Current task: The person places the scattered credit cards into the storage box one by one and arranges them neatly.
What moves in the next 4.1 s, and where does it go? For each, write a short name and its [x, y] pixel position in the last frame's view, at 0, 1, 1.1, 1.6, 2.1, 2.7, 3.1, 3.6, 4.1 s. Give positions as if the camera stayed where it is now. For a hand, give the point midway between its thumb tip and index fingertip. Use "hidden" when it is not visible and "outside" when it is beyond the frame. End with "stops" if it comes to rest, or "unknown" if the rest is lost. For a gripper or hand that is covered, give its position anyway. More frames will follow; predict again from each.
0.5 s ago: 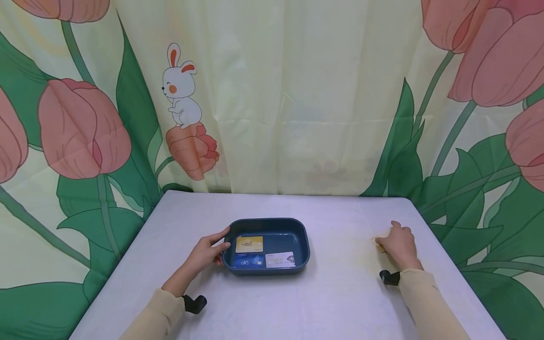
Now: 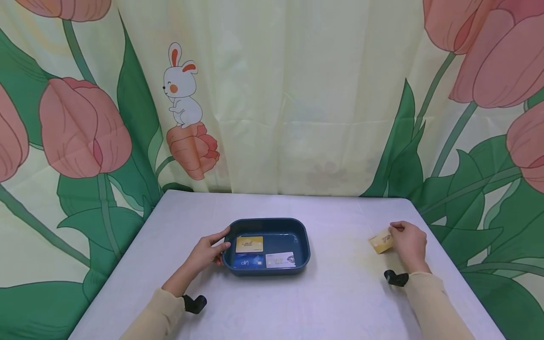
yellow credit card: [382, 242] [359, 222] [356, 220] [345, 218] [328, 217] [310, 219] [303, 222] [295, 226] [289, 233]
right hand: [396, 228] [375, 213] [373, 211] [362, 208] [344, 208] [325, 209] [318, 212] [308, 216] [300, 222]

